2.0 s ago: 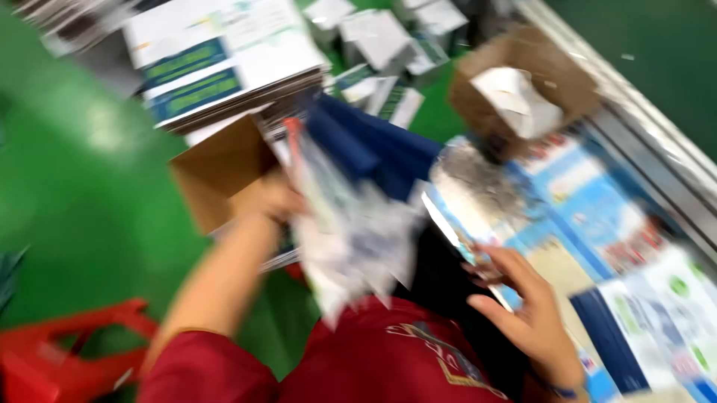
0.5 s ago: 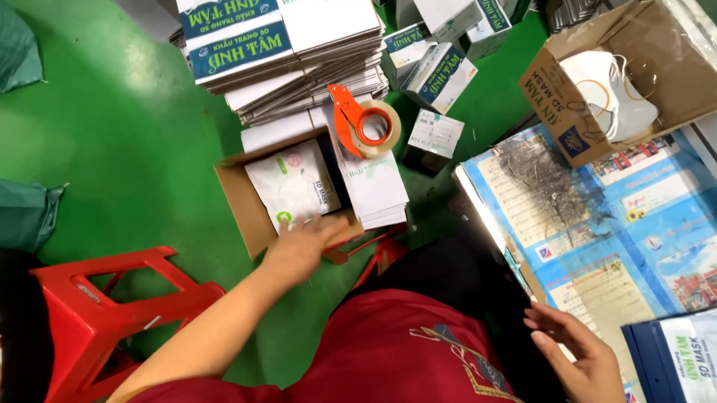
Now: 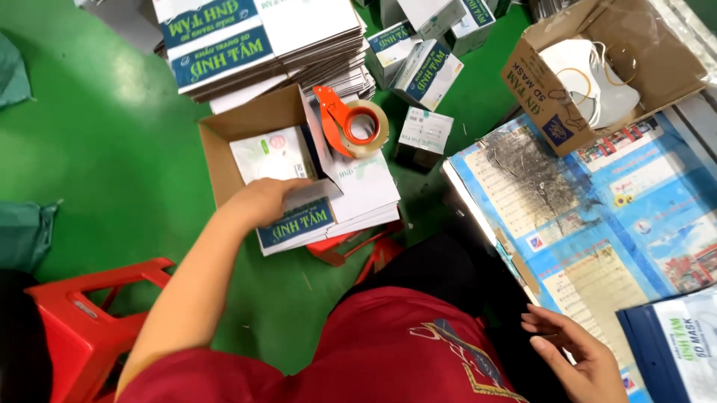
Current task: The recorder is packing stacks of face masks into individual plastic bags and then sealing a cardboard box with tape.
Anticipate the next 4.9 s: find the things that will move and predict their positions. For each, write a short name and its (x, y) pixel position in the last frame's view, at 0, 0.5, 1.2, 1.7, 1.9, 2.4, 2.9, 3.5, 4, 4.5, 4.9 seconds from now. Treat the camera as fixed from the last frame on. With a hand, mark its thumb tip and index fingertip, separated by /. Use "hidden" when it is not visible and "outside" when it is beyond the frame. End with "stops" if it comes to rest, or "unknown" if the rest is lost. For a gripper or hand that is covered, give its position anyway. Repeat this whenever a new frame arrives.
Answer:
bunch of filled mask bags: (272, 158) (272, 158) (291, 173) (355, 177) hidden hidden hidden hidden hidden hidden hidden
open white and blue cardboard box: (269, 162) (279, 192) (304, 158) stops
left hand: (280, 200)/(306, 181) (292, 241)/(321, 211) (302, 200)/(269, 157) (447, 109)/(458, 58) (656, 217)/(703, 193) (673, 320)/(702, 279) (620, 283)/(652, 247) (524, 237)/(537, 212) (613, 243)/(642, 217) outside outside
right hand: (538, 342)/(534, 309) (358, 194)/(310, 165) (448, 242)/(438, 208) outside/(696, 394) outside outside (699, 400)/outside outside outside outside outside

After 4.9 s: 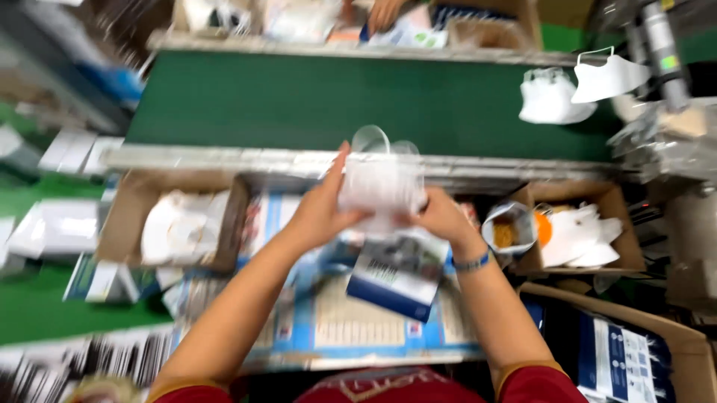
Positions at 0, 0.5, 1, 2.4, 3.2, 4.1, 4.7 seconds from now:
stack of white face masks: (382, 188) (328, 298) (334, 302) (371, 298) hidden hidden hidden
white and navy mask bag: (398, 272) (398, 272) (398, 272) (437, 279) (372, 389) (390, 359) (302, 239)
left hand: (365, 218)/(345, 147) (329, 301)/(321, 265) (316, 319)/(323, 280) (376, 287)/(374, 278) (393, 381)/(398, 372) (367, 359)/(360, 350) (320, 264)/(312, 228)
right hand: (402, 212)/(400, 193) (334, 291)/(325, 267) (340, 313)/(335, 300) (386, 296)/(387, 272) outside/(353, 354) (416, 335)/(412, 326) (458, 289)/(473, 265)

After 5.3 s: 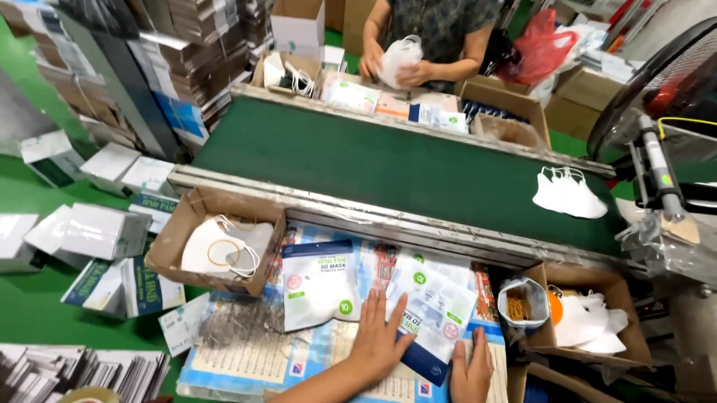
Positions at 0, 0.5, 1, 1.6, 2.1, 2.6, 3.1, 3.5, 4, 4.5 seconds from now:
stack of white face masks: (568, 195) (568, 195) (568, 195) (568, 195) (568, 195) (568, 195) (568, 195) (568, 195) (568, 195) (451, 156)
left hand: (413, 341)/(404, 299) (413, 332)/(402, 295) (411, 331)/(410, 301) (407, 323)/(403, 291) (405, 321)/(399, 292) (405, 324)/(399, 296) (404, 325)/(398, 296) (405, 331)/(395, 298) (396, 315)/(390, 283) (407, 321)/(398, 284)

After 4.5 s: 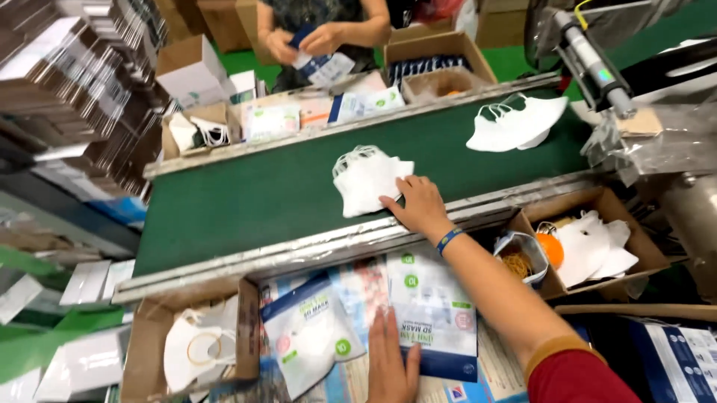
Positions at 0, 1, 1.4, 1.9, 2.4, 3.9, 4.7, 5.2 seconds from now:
stack of white face masks: (370, 182) (398, 375) outside outside outside outside outside hidden
white and navy mask bag: (434, 322) (434, 322) (434, 322) (434, 322) (434, 322) (456, 385) (442, 390) outside
left hand: (413, 345)/(389, 311) (384, 384)/(360, 320) outside outside outside outside/(405, 389) outside/(429, 393) outside
right hand: (392, 192)/(407, 183) (423, 382)/(400, 338) outside/(394, 388) outside outside outside/(413, 391) outside outside

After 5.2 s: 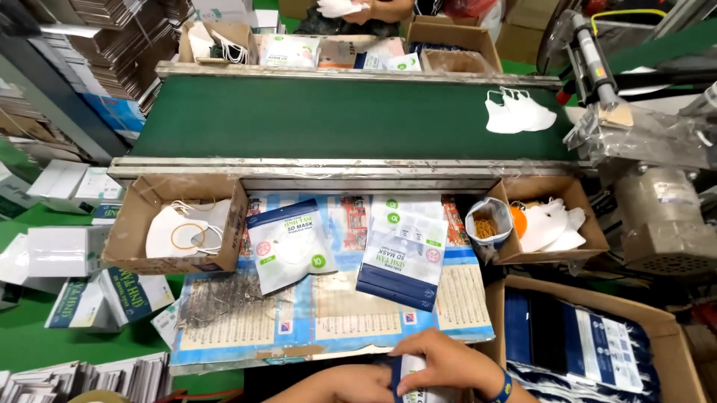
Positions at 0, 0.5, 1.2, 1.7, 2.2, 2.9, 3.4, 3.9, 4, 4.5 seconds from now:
white and navy mask bag: (420, 378) (395, 345) (281, 246) (282, 234) (280, 235) (293, 243) stops
stack of white face masks: (519, 113) (519, 113) (519, 113) (519, 113) (519, 113) (519, 113) (519, 113) (519, 113) (519, 113) (454, 125)
left hand: (396, 401)/(407, 394) (387, 337)/(376, 334) (321, 267)/(305, 232) (316, 257)/(302, 227) (315, 278)/(313, 239) (327, 311)/(315, 286) (327, 313)/(316, 291) (330, 313)/(321, 293) (329, 312)/(320, 291) (301, 313)/(297, 295)
right hand: (402, 391)/(392, 358) (405, 331)/(405, 329) (413, 301)/(409, 283) (431, 290)/(433, 279) (428, 298)/(431, 286) (421, 294)/(447, 268) (423, 296)/(451, 270) (430, 292)/(452, 266) (433, 270)/(452, 240) (456, 139)/(472, 129)

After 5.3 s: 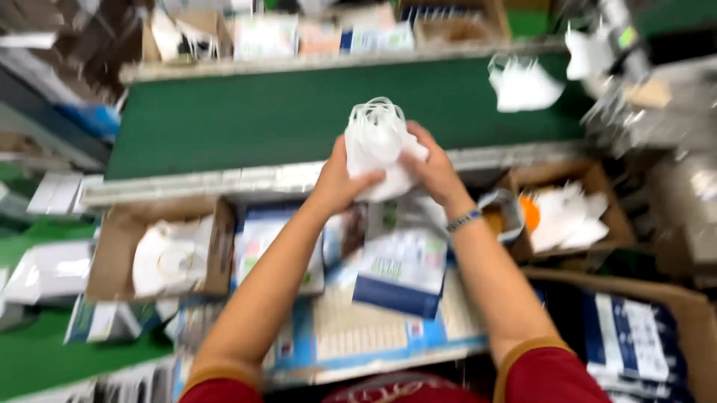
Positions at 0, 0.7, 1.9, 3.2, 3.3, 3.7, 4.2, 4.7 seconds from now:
stack of white face masks: (381, 148) (306, 356) (380, 383) hidden hidden hidden hidden hidden
white and navy mask bag: (401, 266) (401, 266) (395, 265) (367, 392) outside (366, 393) (292, 307) (279, 260)
stack of white face masks: (524, 85) (524, 85) (524, 85) (524, 85) (524, 85) (524, 85) (524, 85) (451, 92)
left hand: (378, 170)/(353, 135) (328, 337)/(321, 308) (388, 355)/(397, 337) outside/(409, 362) outside (353, 386)/(350, 363) (276, 270)/(271, 258) (312, 200)/(311, 178)
right hand: (403, 156)/(407, 132) (339, 324)/(331, 297) (384, 278)/(378, 263) outside/(350, 366) outside/(375, 380) (379, 368)/(377, 363) (353, 264)/(353, 258) (464, 107)/(482, 95)

